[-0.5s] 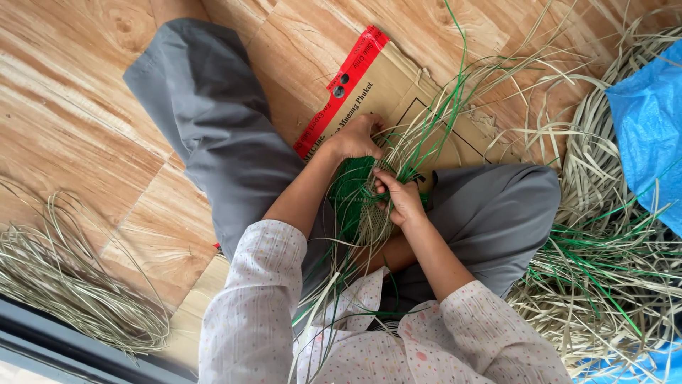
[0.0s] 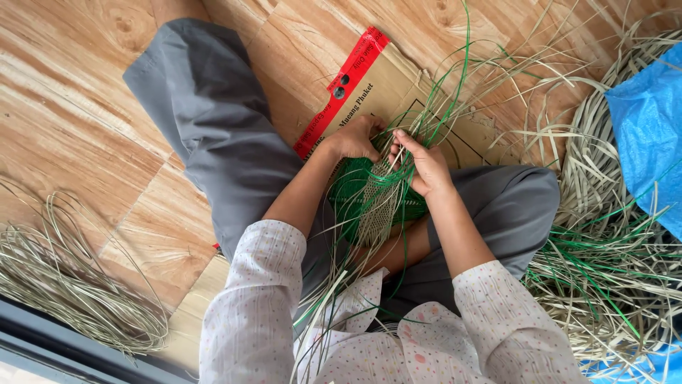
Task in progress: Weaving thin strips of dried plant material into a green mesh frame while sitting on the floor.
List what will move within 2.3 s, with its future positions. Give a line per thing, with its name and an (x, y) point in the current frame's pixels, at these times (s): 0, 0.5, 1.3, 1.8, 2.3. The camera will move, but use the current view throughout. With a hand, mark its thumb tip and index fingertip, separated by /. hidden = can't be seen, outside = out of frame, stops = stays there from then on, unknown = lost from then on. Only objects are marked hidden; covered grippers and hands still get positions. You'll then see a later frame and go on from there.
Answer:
bunch of green and beige weaving strips: (430, 126) (429, 127) (420, 137) (426, 132) (420, 146)
right hand: (395, 131)/(397, 141) (390, 150)/(394, 148) (374, 170)/(380, 165) (390, 159)/(393, 158) (376, 183)/(376, 182)

